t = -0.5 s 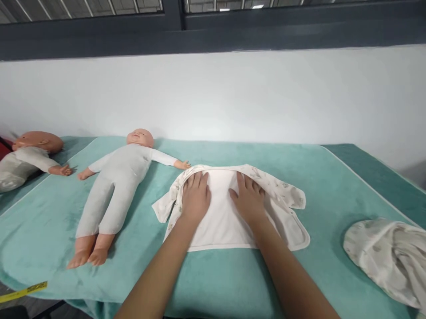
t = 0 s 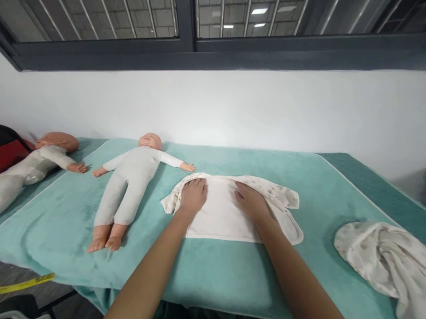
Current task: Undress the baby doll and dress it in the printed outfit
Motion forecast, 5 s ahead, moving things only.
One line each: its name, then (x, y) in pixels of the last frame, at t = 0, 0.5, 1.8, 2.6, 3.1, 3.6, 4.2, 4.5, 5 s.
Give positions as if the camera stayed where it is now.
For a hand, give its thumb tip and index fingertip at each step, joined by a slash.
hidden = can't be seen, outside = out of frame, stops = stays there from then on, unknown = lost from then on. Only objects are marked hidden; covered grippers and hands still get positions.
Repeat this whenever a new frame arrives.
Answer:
left hand: (207, 189)/(208, 183) (168, 203)/(165, 195) (147, 200)/(155, 193) (170, 196)/(171, 190) (170, 198)/(173, 192) (169, 199)/(173, 191) (164, 197)/(169, 192) (161, 194)/(161, 188) (154, 186)/(160, 176)

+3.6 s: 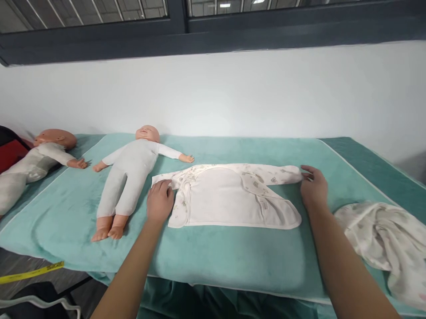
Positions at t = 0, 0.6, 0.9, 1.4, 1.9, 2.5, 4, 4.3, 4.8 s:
baby doll with white cloth body: (134, 164) (134, 164) (134, 164) (134, 164) (134, 164) (133, 163) (235, 200) (236, 200) (235, 196)
printed long-sleeved baby top: (223, 196) (222, 196) (223, 196) (228, 195) (228, 202) (228, 202) (214, 203) (213, 203) (209, 201)
left hand: (169, 189)/(173, 182) (164, 188)/(169, 184) (161, 186)/(161, 180) (153, 177)/(159, 168) (110, 175)/(108, 169) (115, 163)/(131, 166) (190, 213)/(196, 208) (189, 210)/(195, 206) (177, 184)/(178, 182)
right hand: (301, 180)/(303, 168) (268, 181)/(265, 183) (279, 180)/(277, 174) (271, 180)/(276, 170) (198, 159)/(202, 150) unknown

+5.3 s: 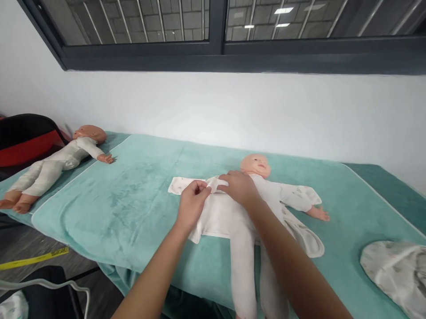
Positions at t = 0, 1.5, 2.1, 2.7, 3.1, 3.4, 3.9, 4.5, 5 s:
baby doll with white cloth body: (254, 213) (237, 207) (236, 211) (236, 211) (238, 209) (238, 211) (235, 212) (223, 208) (223, 207)
printed long-sleeved baby top: (221, 213) (218, 193) (221, 189) (220, 194) (219, 194) (219, 198) (215, 189) (245, 216) (247, 217)
left hand: (210, 189)/(208, 190) (230, 175)/(230, 175) (226, 213)/(225, 209) (229, 193)/(232, 199) (237, 230)/(242, 222) (245, 240)/(246, 245) (272, 200)/(274, 194) (258, 190)/(262, 188) (256, 185)/(260, 177)
right hand: (219, 186)/(220, 183) (249, 204)/(247, 196) (253, 205)/(250, 198) (255, 206)/(250, 198) (256, 206)/(250, 198) (261, 205)/(252, 200) (270, 209)/(265, 207) (306, 193)/(296, 192) (310, 199)/(301, 190)

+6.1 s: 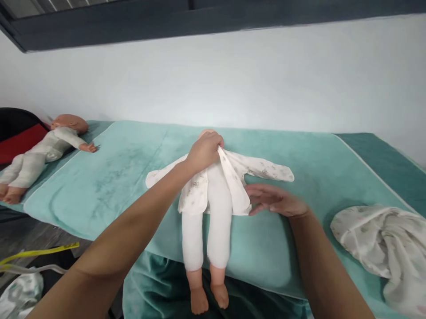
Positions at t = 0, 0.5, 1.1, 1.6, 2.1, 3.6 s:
baby doll with white cloth body: (212, 193) (212, 193) (208, 198) (208, 181) (203, 179) (203, 179)
printed long-sleeved baby top: (214, 177) (210, 182) (208, 180) (209, 168) (204, 167) (206, 170)
printed baby pants: (386, 244) (386, 244) (313, 250) (247, 257) (247, 259) (178, 240)
left hand: (216, 153)/(221, 155) (198, 188)/(201, 182) (198, 197)/(186, 179) (196, 189)/(191, 180) (172, 191)/(176, 188) (165, 224)/(168, 218)
right hand: (268, 211)/(246, 190) (276, 245)/(267, 231) unknown

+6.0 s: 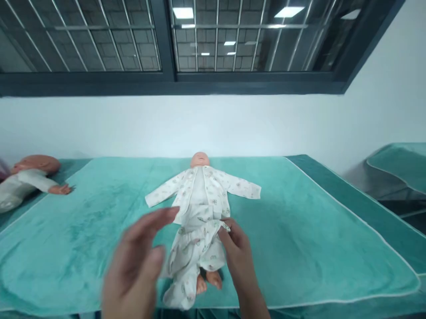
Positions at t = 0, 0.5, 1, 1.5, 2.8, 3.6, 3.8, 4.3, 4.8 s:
printed baby pants: (196, 255) (200, 244) (192, 225) (190, 240) (195, 236) (211, 279) (213, 303) (213, 282) (221, 281)
left hand: (158, 236)/(158, 210) (204, 231)/(205, 221) (196, 208)/(194, 203) (193, 203)/(200, 194) (198, 210)/(201, 200) (210, 271)/(214, 262) (214, 302)/(216, 287) (206, 273)/(210, 268) (220, 260)/(224, 260)
right hand: (217, 225)/(213, 226) (243, 195)/(241, 209) (211, 176)/(209, 181) (205, 187)/(197, 185) (210, 202)/(195, 207) (217, 273)/(210, 265) (217, 302)/(207, 286) (221, 277)/(216, 271) (234, 255)/(220, 253)

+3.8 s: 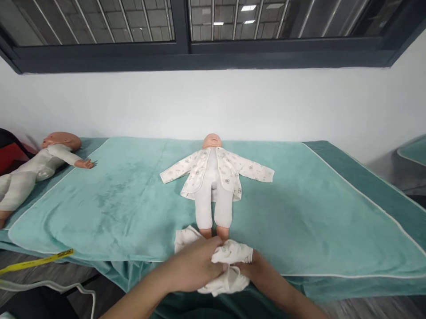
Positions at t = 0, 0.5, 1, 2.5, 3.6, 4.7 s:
printed baby pants: (226, 266) (226, 249) (235, 248) (216, 220) (208, 223) (209, 224)
left hand: (228, 265)/(229, 254) (221, 241)/(224, 238) (236, 230)/(238, 232) (213, 195)/(213, 193) (211, 189)/(209, 198) (213, 203)/(216, 199)
right hand: (230, 265)/(220, 252) (234, 246)/(228, 242) (248, 228)/(233, 227) (233, 214)/(232, 210) (219, 192)/(223, 195) (211, 195)/(207, 196)

